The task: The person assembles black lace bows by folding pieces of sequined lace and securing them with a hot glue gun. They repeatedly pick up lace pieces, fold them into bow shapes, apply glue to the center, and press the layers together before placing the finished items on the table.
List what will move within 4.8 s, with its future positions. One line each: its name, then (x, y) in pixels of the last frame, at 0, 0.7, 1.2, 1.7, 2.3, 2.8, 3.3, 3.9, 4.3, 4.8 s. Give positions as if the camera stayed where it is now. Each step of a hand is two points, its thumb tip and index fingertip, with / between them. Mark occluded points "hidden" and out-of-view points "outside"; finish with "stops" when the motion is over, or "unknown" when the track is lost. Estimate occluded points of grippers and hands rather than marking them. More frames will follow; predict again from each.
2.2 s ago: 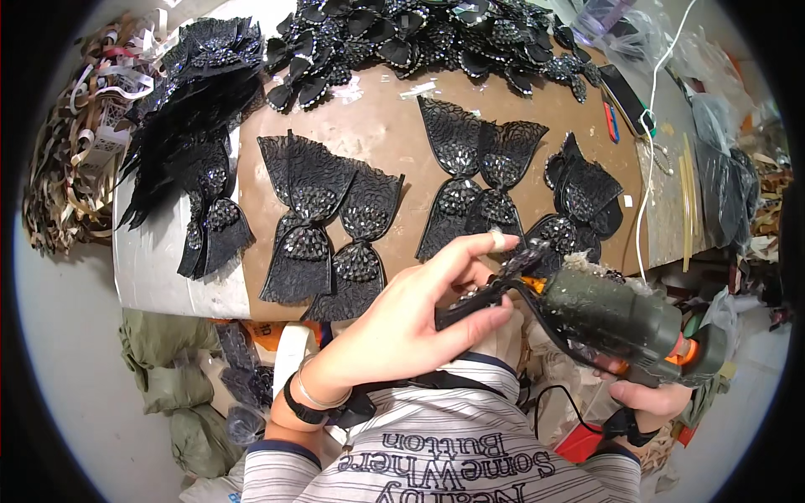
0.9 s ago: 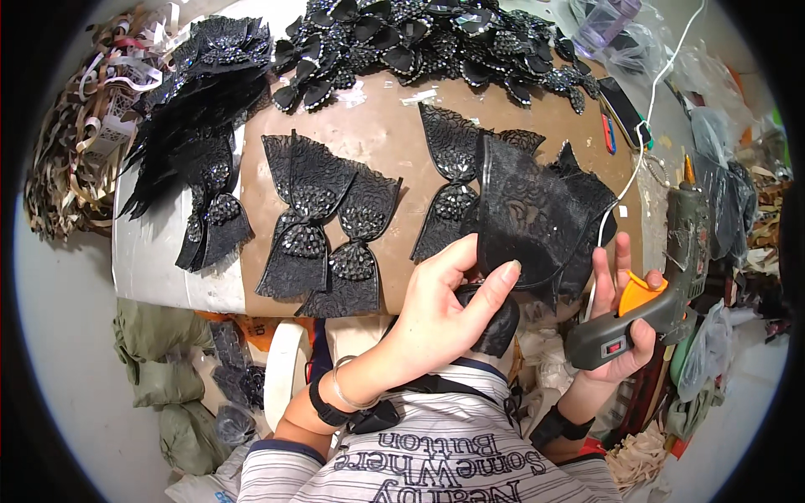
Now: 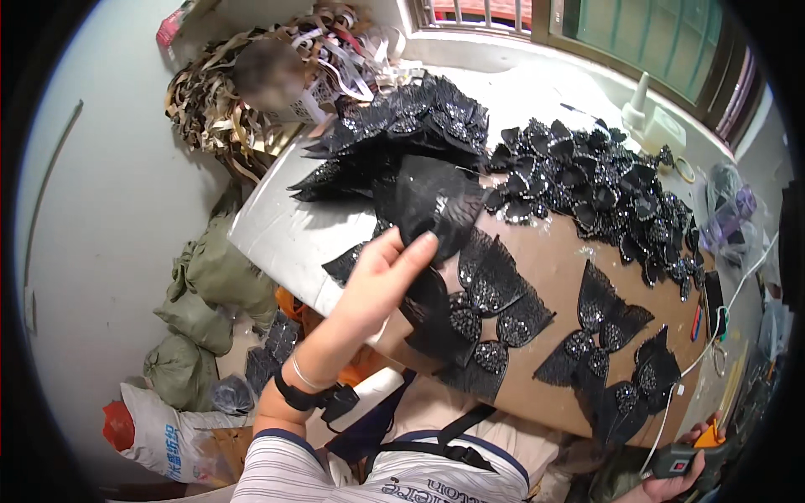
dark green hot glue gun: (717, 434) (724, 438) (722, 443) (714, 445) (717, 424) (701, 417) (671, 382) (681, 393) (686, 413) (639, 422)
black sequined lace bow: (428, 258) (367, 83) (389, 123) (351, 86) (313, 259) stops
black sequined lace bow: (346, 264) (346, 264) (346, 264) (346, 264) (346, 264) (368, 245) (562, 377) (593, 396) (588, 375) (575, 360)
left hand: (428, 239)/(442, 232) (376, 61)/(375, 68) (380, 120)/(389, 109) (356, 100)/(350, 90) (308, 248)/(289, 228) (357, 264)/(359, 238) (521, 373)/(546, 363) (603, 394)/(591, 360) (575, 381)/(578, 331) (556, 371)/(565, 320)
right hand: (703, 455)/(719, 421) (707, 462)/(724, 438) (703, 458)/(726, 431) (697, 462)/(715, 431) (696, 447)/(721, 411) (663, 450)/(690, 411) (612, 454)/(635, 399) (626, 452)/(645, 416) (618, 468)/(644, 432) (599, 483)/(624, 433)

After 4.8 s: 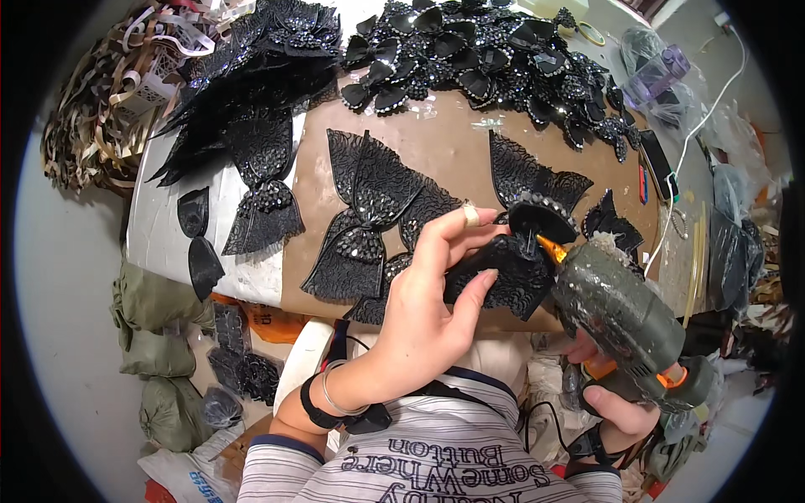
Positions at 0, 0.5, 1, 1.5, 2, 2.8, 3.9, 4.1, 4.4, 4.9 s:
dark green hot glue gun: (619, 317) (613, 320) (613, 324) (715, 327) (709, 317) (730, 304) (704, 275) (679, 260) (626, 298) (589, 309)
black sequined lace bow: (513, 258) (505, 267) (501, 307) (451, 218) (191, 211) (204, 228) stops
black sequined lace bow: (265, 182) (265, 182) (265, 182) (265, 182) (265, 182) (276, 166) (465, 290) (487, 298) (478, 279) (467, 281)
left hand: (491, 277)/(482, 209) (483, 297)/(479, 211) (493, 309)/(493, 225) (463, 255)/(466, 219) (204, 224)/(206, 216) (289, 181)/(253, 154) (455, 276)/(434, 251) (493, 301)/(499, 272) (471, 288)/(486, 246) (465, 287)/(484, 237)
right hand: (593, 400)/(604, 333) (589, 400)/(604, 341) (606, 396)/(616, 336) (673, 403)/(677, 369) (681, 352)/(688, 302) (699, 343)/(716, 305) (587, 400)/(633, 339) (595, 377)/(624, 320) (590, 399)/(596, 348) (575, 394)/(579, 330)

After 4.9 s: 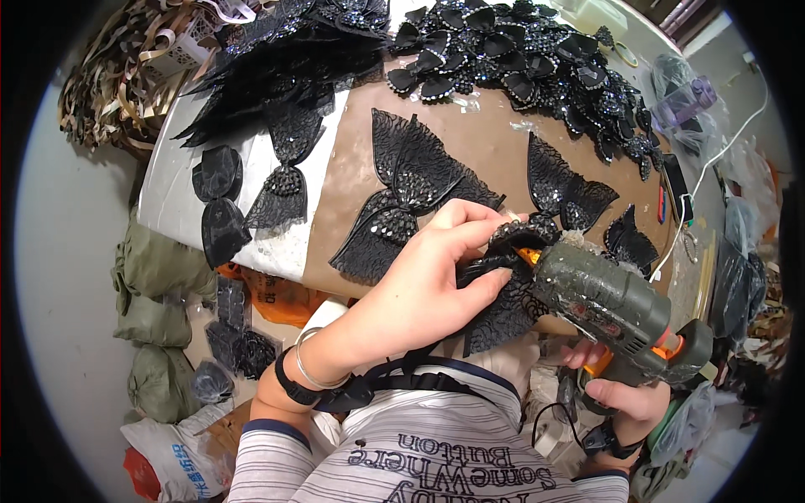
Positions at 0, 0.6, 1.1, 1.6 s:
dark green hot glue gun: (610, 308) (626, 317) (714, 316) (711, 300)
black sequined lace bow: (503, 270) (519, 293) (459, 208) (298, 202)
left hand: (500, 276)/(521, 230) (496, 297)/(525, 216) (468, 233)/(465, 215) (294, 201)/(302, 187)
right hand: (593, 390)/(600, 328) (618, 400)/(629, 325) (671, 385)/(682, 348) (669, 356)/(681, 310)

